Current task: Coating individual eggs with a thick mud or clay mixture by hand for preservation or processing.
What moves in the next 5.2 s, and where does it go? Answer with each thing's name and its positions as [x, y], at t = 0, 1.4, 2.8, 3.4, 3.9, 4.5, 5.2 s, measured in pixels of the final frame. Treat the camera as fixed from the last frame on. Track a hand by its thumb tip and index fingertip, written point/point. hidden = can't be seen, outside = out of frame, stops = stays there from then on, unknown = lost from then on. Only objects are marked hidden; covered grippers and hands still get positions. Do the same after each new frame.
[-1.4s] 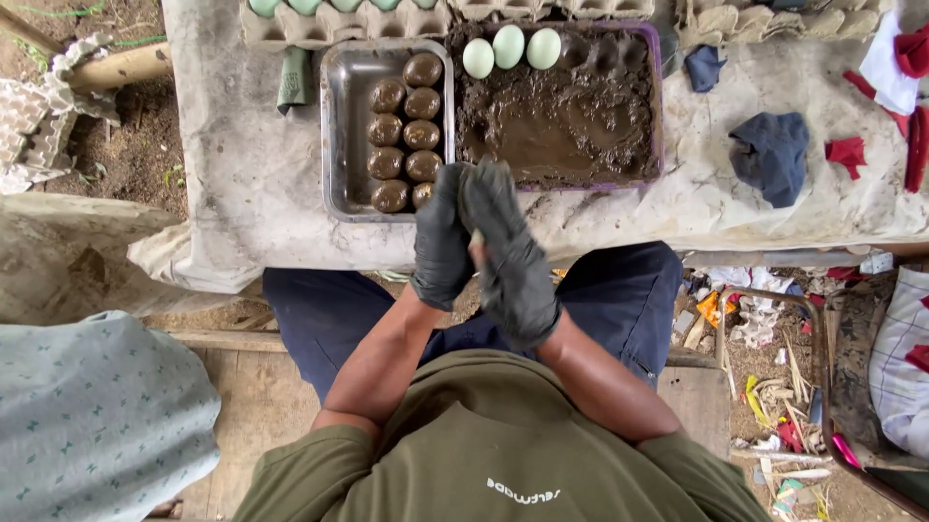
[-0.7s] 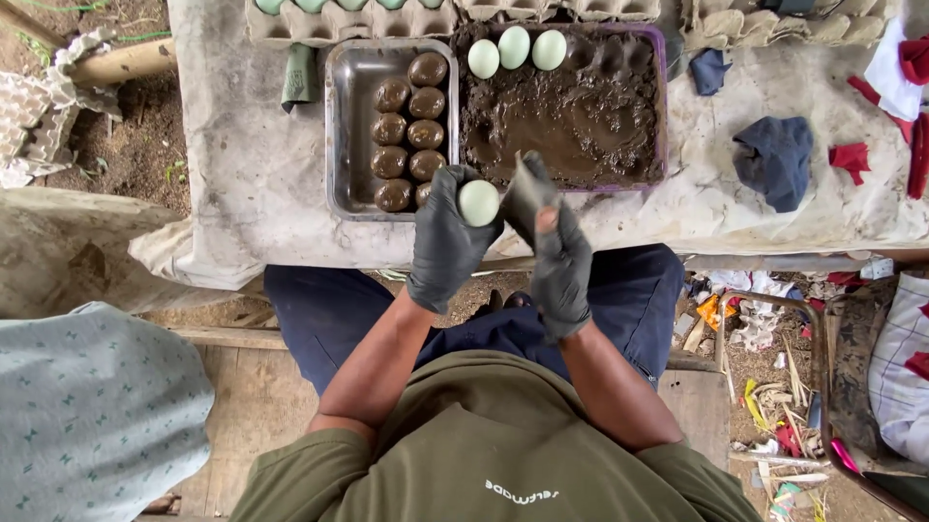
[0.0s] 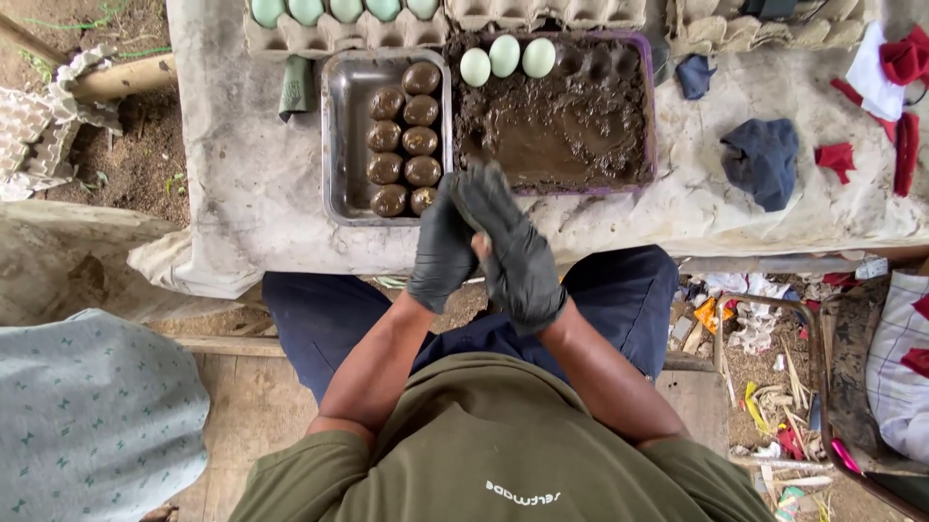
pale green duck egg: hidden [482, 224] [471, 192] [454, 192] [457, 197] [456, 199] [467, 210]
gray-green sandpaper piece: [464, 207] [491, 226] [475, 229] [521, 211] [472, 218] [475, 231] [478, 245]
left hand: [476, 195]/[477, 185] [466, 196]/[461, 157] [449, 171]/[468, 163] [438, 158]/[472, 180] [426, 167]/[443, 162] [422, 168]/[445, 160] [445, 172]/[480, 187]
right hand: [469, 234]/[456, 187] [496, 241]/[492, 186] [472, 247]/[469, 196] [534, 207]/[535, 179] [482, 258]/[477, 203] [494, 251]/[475, 186] [515, 236]/[481, 176]

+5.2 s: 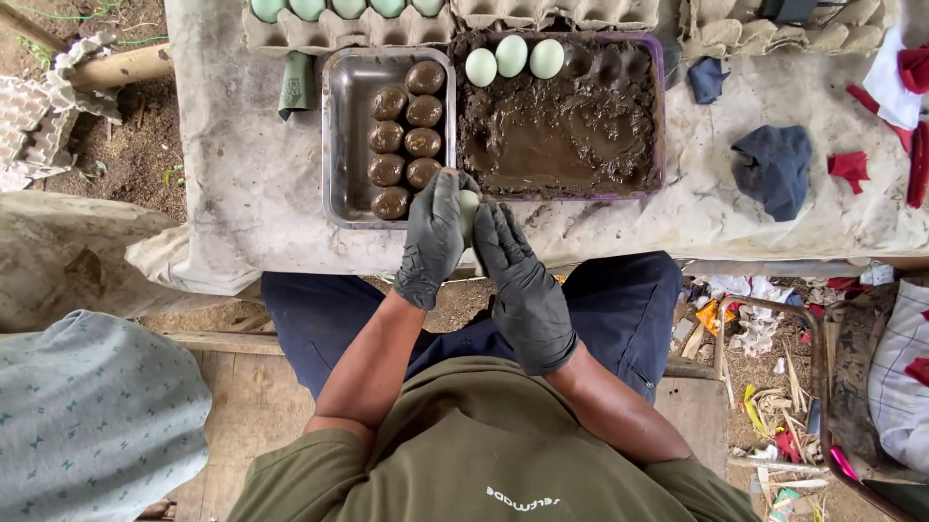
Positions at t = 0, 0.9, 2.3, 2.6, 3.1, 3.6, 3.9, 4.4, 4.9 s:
gray-green sandpaper piece: [478, 249] [522, 233] [483, 213] [493, 211] [478, 222] [485, 214] [488, 210] [469, 243] [521, 194]
left hand: [444, 170]/[480, 186] [456, 161]/[467, 187] [464, 196]/[482, 182] [469, 204]/[484, 195] [457, 189]/[482, 179] [453, 181]/[470, 173] [465, 173]/[472, 169] [455, 185]/[447, 162] [441, 188]/[442, 162]
right hand: [517, 239]/[481, 178] [529, 270]/[510, 198] [488, 221]/[478, 176] [499, 214]/[495, 168] [491, 249]/[479, 190] [496, 205]/[498, 173] [479, 221]/[481, 170] [482, 271]/[463, 203] [529, 227]/[543, 169]

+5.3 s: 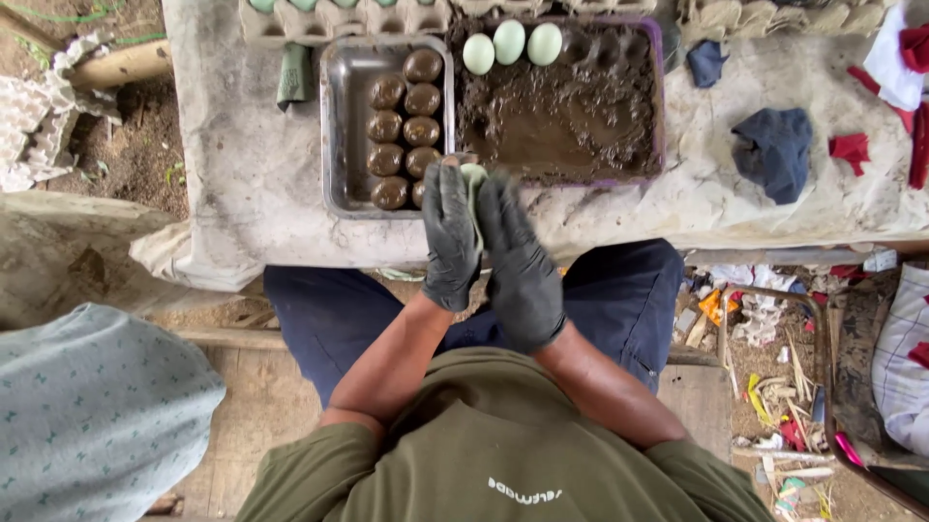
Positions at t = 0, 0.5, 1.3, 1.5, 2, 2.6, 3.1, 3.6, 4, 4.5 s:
pale green duck egg: [470, 184] [487, 204] [468, 207] [473, 208] [476, 199] [478, 198] [474, 195] [484, 208] [481, 207] [469, 196]
gray-green sandpaper piece: [476, 215] [498, 154] [572, 226] [591, 245] [490, 226] [519, 166] [469, 225] [494, 204] [491, 194] [475, 225]
left hand: [447, 170]/[461, 155] [458, 188]/[465, 167] [451, 172]/[482, 175] [448, 169]/[466, 172] [461, 182]/[465, 170] [452, 165]/[467, 160] [447, 177]/[468, 166] [464, 180]/[461, 171] [465, 191]/[478, 177] [445, 178]/[462, 161]
right hand: [496, 235]/[489, 185] [529, 220]/[503, 138] [516, 237]/[517, 167] [513, 245]/[514, 171] [504, 257]/[486, 191] [530, 213]/[523, 156] [488, 257]/[470, 193] [513, 246]/[500, 170] [505, 220]/[511, 162] [494, 259]/[475, 194]

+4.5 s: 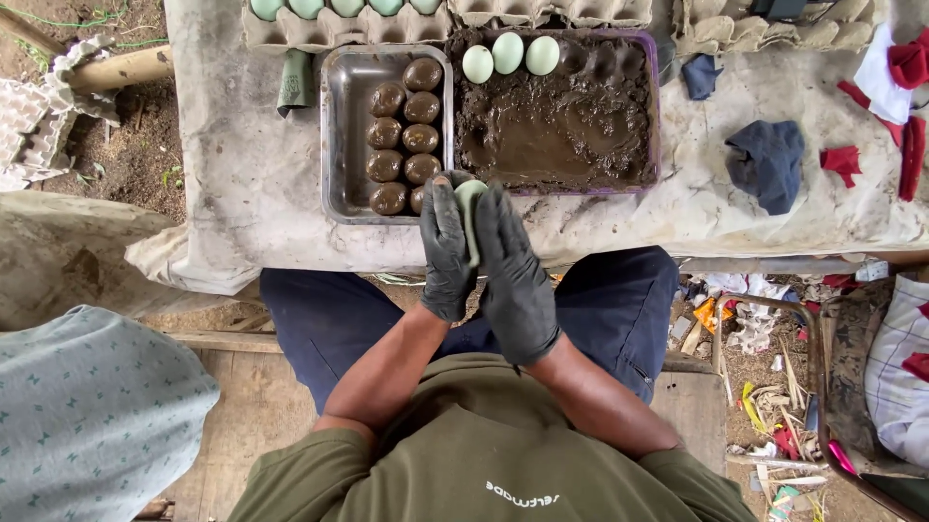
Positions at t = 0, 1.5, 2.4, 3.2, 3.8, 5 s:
pale green duck egg: [467, 200] [470, 209] [468, 202] [477, 219] [491, 234] hidden
gray-green sandpaper piece: [473, 229] [517, 216] [474, 219] [506, 209] [489, 194] [474, 220]
left hand: [444, 182]/[460, 166] [478, 185]/[476, 180] [458, 183]/[461, 169] [432, 178]/[467, 185] [462, 203]/[443, 157] [445, 176]/[457, 164]
right hand: [492, 263]/[474, 199] [523, 224]/[511, 182] [497, 252]/[474, 185] [522, 237]/[501, 180] [520, 236]/[494, 179] [500, 256]/[474, 185]

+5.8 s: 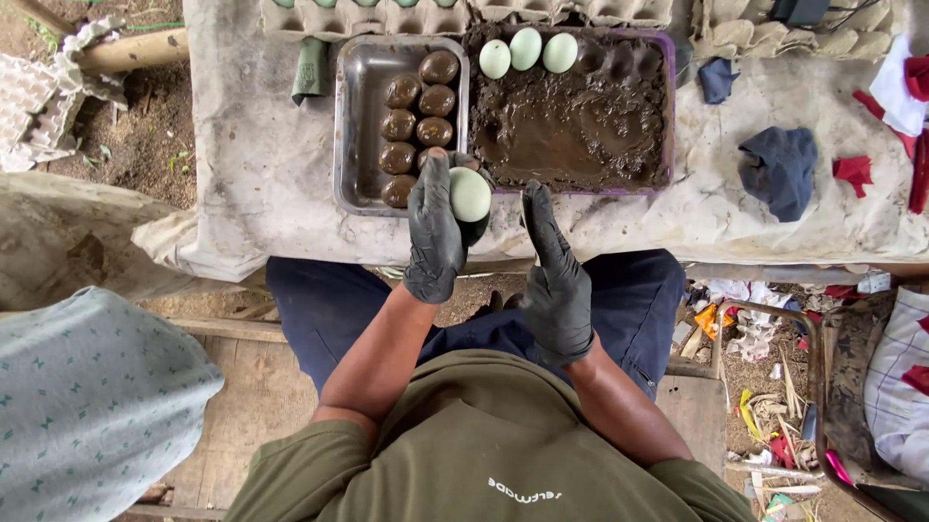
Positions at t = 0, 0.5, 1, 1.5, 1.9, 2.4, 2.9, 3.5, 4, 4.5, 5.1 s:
pale green duck egg: [467, 194] [509, 218] [492, 199] [513, 92] [581, 38] [592, 48] [593, 55] stops
gray-green sandpaper piece: [525, 218] [518, 201] [502, 252] [657, 271] [643, 271] [646, 265] [641, 269] [643, 271] [636, 278] stops
left hand: [431, 156]/[466, 160] [511, 201]/[516, 191] [471, 177]/[497, 173] [533, 102]/[515, 66] [589, 59]/[588, 12] [596, 67]/[588, 34] [599, 69]/[588, 42] outside outside outside outside
right hand: [526, 268]/[534, 208] [518, 242]/[521, 181] [524, 273]/[499, 216] [647, 291]/[661, 259] [652, 282]/[668, 253] [655, 282]/[671, 254] [642, 288]/[657, 259] [640, 289]/[649, 259] stops

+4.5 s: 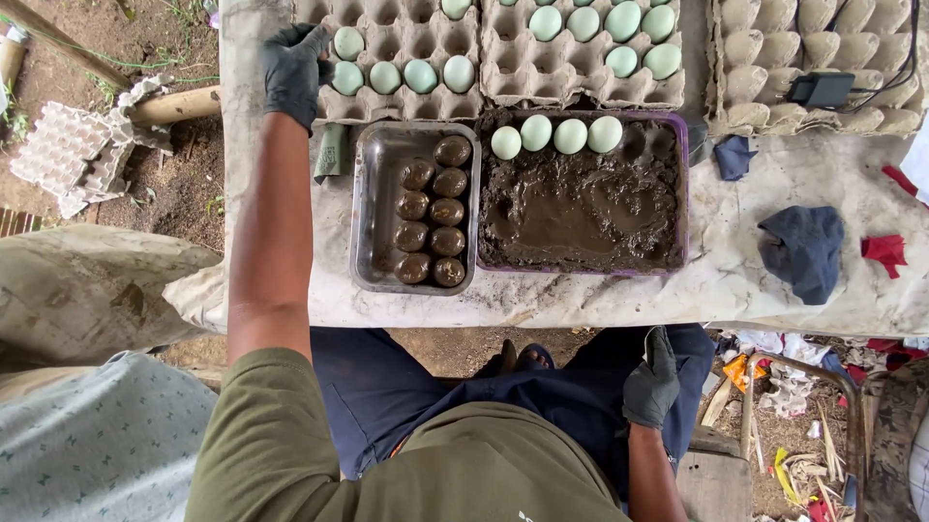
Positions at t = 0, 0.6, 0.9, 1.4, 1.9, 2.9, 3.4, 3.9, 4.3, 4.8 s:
pale green duck egg: [348, 43] [348, 43] [350, 39] [343, 38] [433, 179] [494, 313] [487, 315] [480, 317] [473, 319] [503, 287]
gray-green sandpaper piece: [647, 348] [642, 348] [647, 347] [649, 347] [641, 350] [583, 335] [506, 324] [499, 322] [533, 340] [491, 359]
left hand: [327, 21]/[324, 39] [335, 51]/[349, 14] [347, 57]/[351, 9] [344, 40]/[336, 7] [419, 147]/[452, 132] [483, 268]/[503, 272] [502, 299]/[524, 299] [492, 291]/[507, 284] [451, 266]/[497, 270] [464, 275]/[468, 251]
right hand: [648, 364]/[656, 334] [647, 359]/[656, 332] [646, 360]/[656, 333] [647, 364]/[655, 334] [642, 364]/[648, 335] [579, 337]/[591, 315] [533, 353]/[512, 290] [520, 353]/[501, 294] [551, 372]/[529, 315] [483, 373]/[494, 321]

